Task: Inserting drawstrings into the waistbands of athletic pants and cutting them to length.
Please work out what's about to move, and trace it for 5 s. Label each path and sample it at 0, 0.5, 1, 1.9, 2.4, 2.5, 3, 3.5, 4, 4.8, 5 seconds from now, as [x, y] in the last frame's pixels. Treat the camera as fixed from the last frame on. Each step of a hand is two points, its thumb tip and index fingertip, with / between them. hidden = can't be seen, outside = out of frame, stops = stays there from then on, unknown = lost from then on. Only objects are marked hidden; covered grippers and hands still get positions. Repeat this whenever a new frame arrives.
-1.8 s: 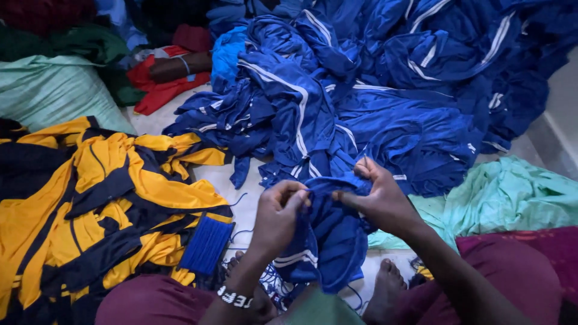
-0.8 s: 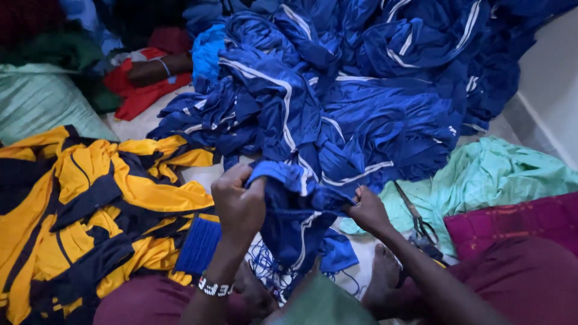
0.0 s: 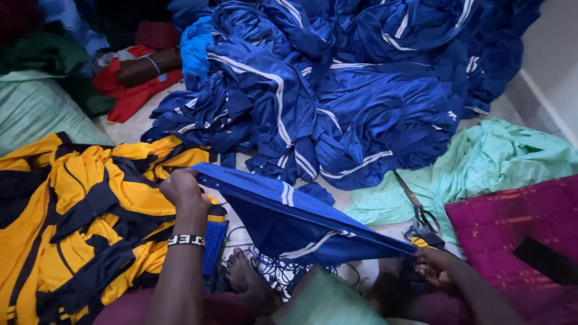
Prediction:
blue track pants with white stripes: [294, 221] [314, 223] [317, 223] stops
metal scissors: [418, 208] [418, 208] [414, 203] [408, 201] [420, 190] [407, 198] [334, 269] [319, 276] [296, 254] [401, 201] [416, 212]
blue drawstring cord: [275, 269] [275, 269] [294, 265] [296, 264] [294, 263] [293, 267] [285, 274] [284, 277] [282, 274] [294, 273] [289, 269]
left hand: [188, 174]/[188, 170] [301, 180]/[309, 198] [312, 198]/[312, 208] [303, 199]/[307, 210] [302, 218]/[298, 225] [296, 215]/[295, 222] [265, 219]/[265, 227] [262, 228]/[260, 206] [255, 225]/[246, 209] [273, 226]/[268, 214] [280, 231]/[277, 214]
right hand: [415, 253]/[417, 258] [414, 223]/[432, 230] [417, 224]/[430, 220] [404, 220]/[421, 217] [411, 198]/[430, 211] [399, 208]/[417, 221] [344, 279]/[356, 291] [335, 289]/[340, 288] [303, 256]/[303, 264] [387, 212]/[403, 213] [406, 223]/[430, 226]

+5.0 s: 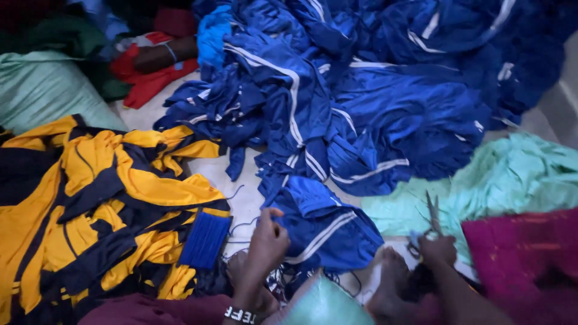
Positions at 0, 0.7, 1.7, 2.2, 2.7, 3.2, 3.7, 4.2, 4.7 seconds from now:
blue track pants with white stripes: [323, 227] [320, 244] [230, 84] [172, 118] outside stops
metal scissors: [433, 227] [444, 246] stops
thin metal threading needle: hidden hidden hidden hidden hidden [320, 180] [325, 209] [313, 207] [306, 211]
blue drawstring cord: [287, 275] [287, 283] [290, 265] [282, 269] [279, 268] [306, 283] [303, 275] [311, 271] [308, 271]
left hand: [282, 234]/[281, 215] [329, 212]/[323, 194] [36, 18]/[7, 3] unknown
right hand: [421, 236]/[447, 242] [338, 212]/[330, 201] [343, 252]/[354, 251] [336, 236]/[349, 236] [309, 238]/[310, 235] [326, 192]/[348, 185] [357, 164]/[349, 156] [332, 190]/[323, 191] [326, 191]/[318, 185]

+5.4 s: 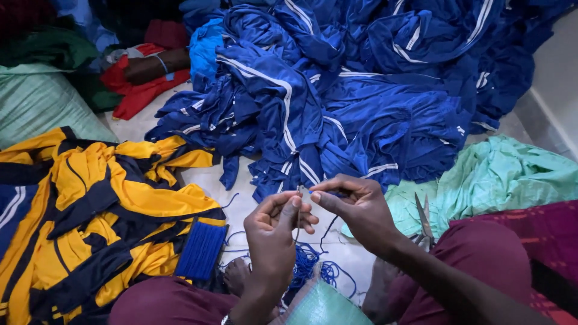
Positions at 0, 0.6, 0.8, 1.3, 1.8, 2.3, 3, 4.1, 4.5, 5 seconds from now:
blue track pants with white stripes: [282, 110] [282, 110] [282, 110] [282, 110] [282, 110] [282, 110] [283, 119] [361, 214] [328, 223] [302, 199]
thin metal threading needle: [299, 215] [306, 227] [304, 224] [300, 225] [297, 226] [293, 227] [321, 182] [378, 115] [341, 125] [419, 101]
blue drawstring cord: [305, 264] [311, 267] [311, 269] [311, 270] [309, 268] [309, 269] [284, 259] [274, 265] [275, 274] [271, 276]
left hand: [297, 201]/[301, 195] [311, 208]/[310, 201] [312, 211]/[307, 202] [318, 215]/[308, 204] [312, 219]/[315, 215] [309, 227]/[314, 221] [296, 181]/[296, 175] [520, 290]/[557, 279] [295, 135]/[313, 131] [155, 151]/[168, 142]
right hand: [317, 199]/[313, 194] [319, 202]/[313, 199] [319, 206]/[313, 203] [320, 211]/[312, 209] [355, 177]/[350, 173] [353, 183]/[351, 167] [342, 170]/[350, 198] [399, 134]/[389, 145] [333, 178]/[344, 166] [408, 150]/[408, 138]

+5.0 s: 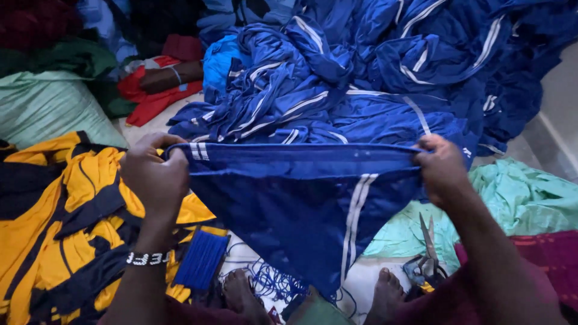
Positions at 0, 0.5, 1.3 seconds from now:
blue track pants with white stripes: [307, 203] [324, 231] [293, 248]
thin metal threading needle: [417, 116] [354, 130] [328, 199]
blue drawstring cord: [275, 280] [275, 288] [360, 239]
left hand: [174, 155]/[187, 147] [304, 220]/[314, 175] [302, 221]/[314, 194]
right hand: [407, 161]/[407, 150] [367, 196]/[369, 176] [352, 194]/[383, 222]

